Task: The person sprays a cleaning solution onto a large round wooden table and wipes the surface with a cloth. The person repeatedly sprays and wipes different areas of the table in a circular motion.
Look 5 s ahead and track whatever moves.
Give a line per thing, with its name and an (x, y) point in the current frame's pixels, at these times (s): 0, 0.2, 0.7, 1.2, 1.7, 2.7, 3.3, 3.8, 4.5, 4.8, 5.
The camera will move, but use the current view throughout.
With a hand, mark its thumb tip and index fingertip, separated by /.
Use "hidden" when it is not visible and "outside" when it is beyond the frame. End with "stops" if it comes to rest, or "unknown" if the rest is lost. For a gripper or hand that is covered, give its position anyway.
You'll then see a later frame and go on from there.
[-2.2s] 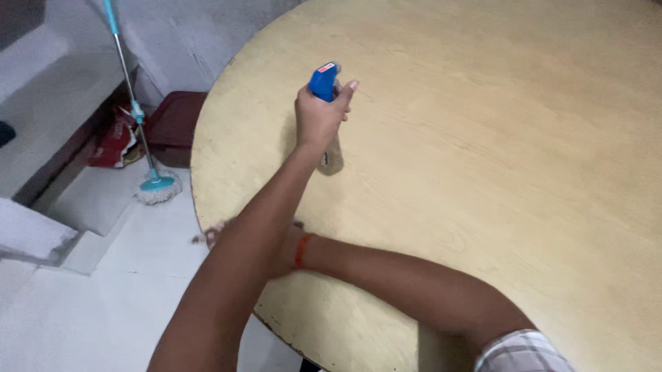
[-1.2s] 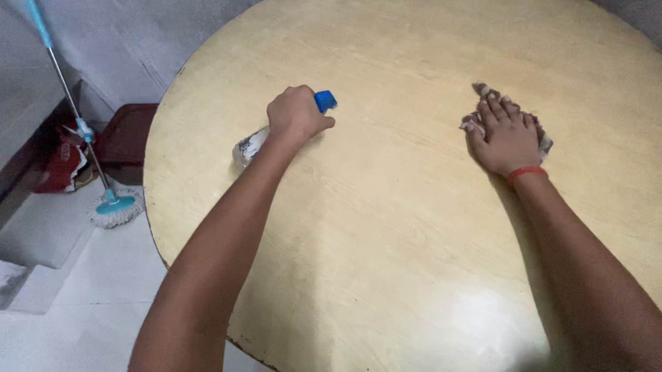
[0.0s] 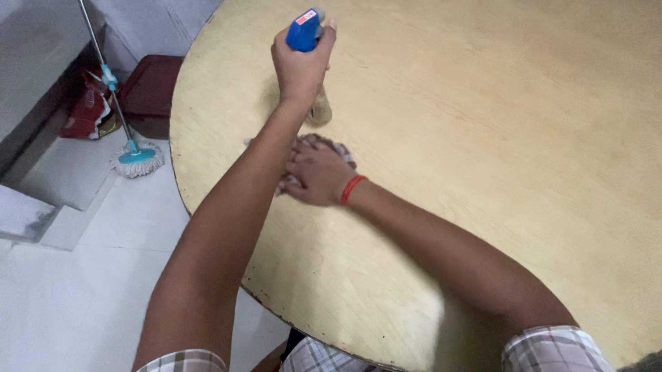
clear spray bottle with blue nozzle: (311, 72) (294, 50) (340, 78) (445, 84) (477, 90) (379, 70) (377, 78) (373, 70) (372, 78) (371, 77) (368, 74)
brown and white checkered cloth: (308, 165) (398, 108) (611, 178) (530, 168) (553, 213) (430, 187) (618, 135) (424, 104) (608, 150) (570, 90) (453, 83)
left hand: (329, 21)/(320, 25) outside/(299, 17) (363, 28)/(354, 47) (477, 33)/(466, 39) (533, 46)/(520, 50) (407, 19)/(392, 28) (409, 28)/(395, 34) (401, 16)/(382, 23) (404, 31)/(393, 50) (400, 31)/(390, 52) (395, 23)/(386, 41)
right hand: (282, 183)/(276, 166) (371, 121)/(367, 97) (567, 182)/(573, 146) (493, 179)/(491, 140) (517, 223)/(513, 176) (408, 213)/(390, 172) (569, 132)/(587, 100) (386, 117)/(394, 84) (560, 157)/(565, 124) (530, 86)/(555, 60) (425, 89)/(442, 63)

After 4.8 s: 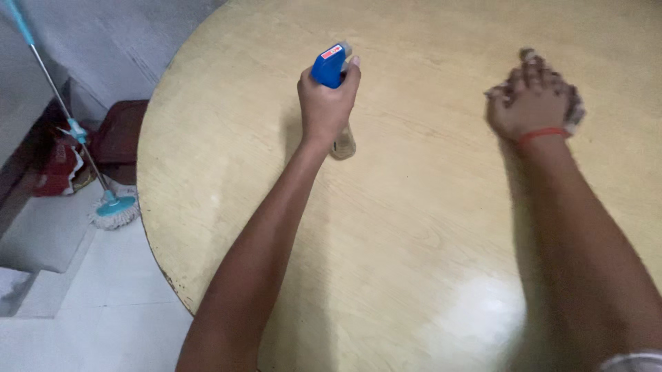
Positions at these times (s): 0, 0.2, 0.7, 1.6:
clear spray bottle with blue nozzle: (336, 106) (333, 104) (328, 111) (316, 105)
brown and white checkered cloth: (536, 95) (422, 99) (338, 269) (527, 106)
left hand: (358, 59)/(352, 81) (352, 52)/(346, 71) (370, 62)/(346, 78) (331, 50)/(322, 69)
right hand: (496, 95)/(517, 67) (395, 108)/(409, 80) (324, 313)/(297, 268) (479, 108)/(491, 78)

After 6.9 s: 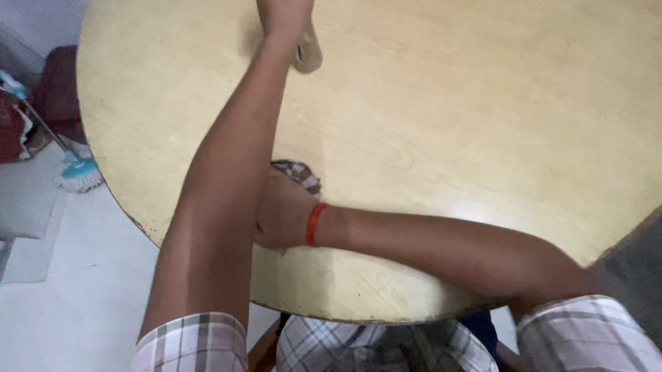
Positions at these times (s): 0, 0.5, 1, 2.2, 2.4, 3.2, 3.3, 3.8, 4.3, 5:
clear spray bottle with blue nozzle: hidden (311, 10) outside (353, 25) (348, 23) (329, 18) (315, 20) (309, 29) (333, 20) (349, 1)
brown and white checkered cloth: (284, 189) (156, 139) (381, 14) (560, 113) (534, 61) (471, 83) (470, 83) (460, 87) (397, 56) (333, 217)
right hand: (251, 224)/(245, 207) (137, 158)/(128, 118) (343, 11)/outside (532, 105)/(555, 59) (498, 55)/(530, 20) (442, 77)/(465, 35) (441, 77)/(465, 36) (430, 87)/(452, 46) (371, 59)/(382, 22) (312, 249)/(289, 213)

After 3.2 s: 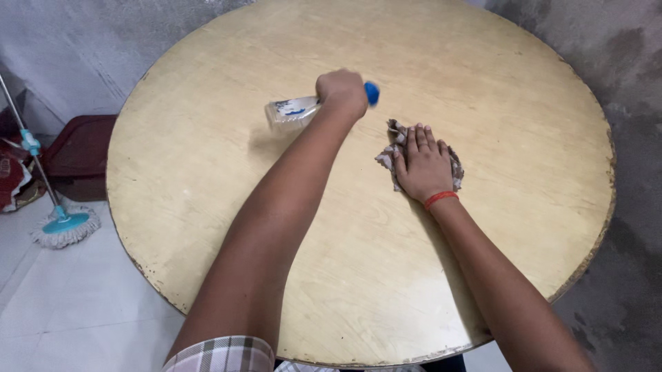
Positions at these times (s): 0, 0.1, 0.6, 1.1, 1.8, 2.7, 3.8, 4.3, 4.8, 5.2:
clear spray bottle with blue nozzle: (316, 107) (305, 108) (300, 114) (318, 110) (329, 101) (321, 105) (320, 104) (304, 77) (310, 101) (271, 113)
brown and white checkered cloth: (418, 159) (417, 159) (410, 162) (365, 136) (307, 250) (449, 138) (478, 143) (315, 170) (296, 200) (298, 206)
left hand: (353, 98)/(352, 89) (342, 98)/(341, 92) (333, 103)/(328, 97) (347, 64)/(334, 75) (355, 48)/(345, 65) (342, 63)/(330, 63) (339, 62)/(330, 57) (330, 37)/(321, 43) (341, 84)/(324, 84) (312, 101)/(308, 93)
right hand: (397, 153)/(413, 127) (396, 154)/(412, 128) (388, 160)/(403, 133) (346, 137)/(355, 113) (288, 274)/(273, 245) (428, 132)/(446, 111) (457, 137)/(478, 112) (280, 178)/(281, 147) (258, 215)/(247, 185) (265, 216)/(258, 185)

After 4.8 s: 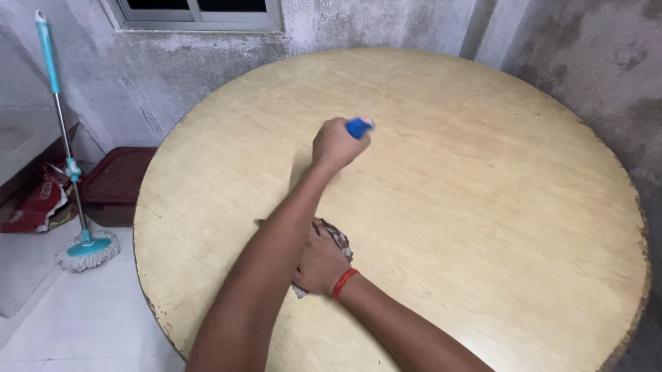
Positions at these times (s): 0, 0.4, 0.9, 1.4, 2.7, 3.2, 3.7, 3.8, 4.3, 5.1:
clear spray bottle with blue nozzle: (336, 153) (297, 162) (342, 131) (337, 152) (342, 162) (347, 158) (351, 159) (352, 156) (352, 159) (325, 147)
brown and white checkered cloth: (316, 250) (318, 255) (356, 202) (494, 256) (454, 270) (218, 256) (301, 228) (323, 285) (522, 319) (367, 166)
left hand: (367, 140)/(350, 138) (337, 153)/(334, 144) (365, 87)/(358, 101) (364, 113)/(357, 116) (364, 124)/(357, 139) (365, 120)/(355, 129) (369, 123)/(363, 131) (369, 121)/(363, 126) (368, 122)/(361, 129) (346, 115)/(338, 127)
right hand: (277, 263)/(269, 231) (284, 264)/(280, 231) (333, 203)/(341, 192) (468, 256)/(481, 220) (431, 276)/(431, 236) (202, 271)/(196, 235) (292, 250)/(292, 229) (298, 309)/(284, 286) (515, 330)/(509, 296) (343, 166)/(354, 145)

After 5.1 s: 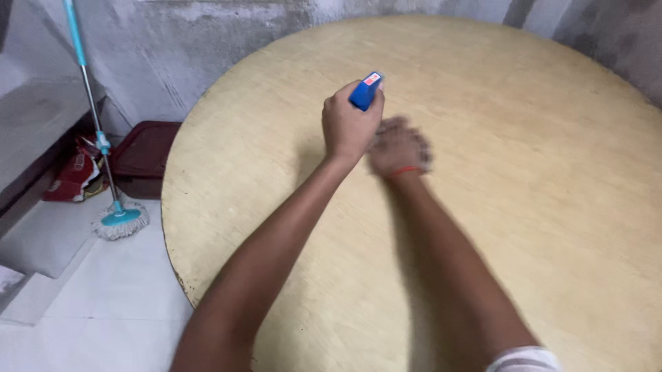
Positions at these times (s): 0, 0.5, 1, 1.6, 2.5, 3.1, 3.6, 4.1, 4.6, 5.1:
clear spray bottle with blue nozzle: (357, 124) (402, 120) (396, 139) (365, 144) (381, 148) (376, 144) (335, 126) (308, 124) (336, 122) (349, 106)
brown and white checkered cloth: (399, 145) (222, 244) (399, 347) (561, 162) (455, 317) (530, 162) (417, 162) (417, 165) (416, 164) (265, 203)
left hand: (382, 88)/(372, 101) (436, 74)/(419, 98) (428, 94)/(414, 109) (394, 104)/(384, 118) (408, 108)/(400, 114) (406, 106)/(395, 106) (378, 117)/(360, 119) (345, 114)/(341, 107) (366, 74)/(349, 85) (374, 51)/(365, 73)
right hand: (373, 144)/(386, 122) (214, 264)/(200, 236) outside/(364, 354) (538, 153)/(553, 125) (432, 335)/(417, 302) (504, 160)/(522, 132) (394, 162)/(401, 134) (394, 162)/(401, 136) (391, 163)/(400, 136) (253, 216)/(261, 187)

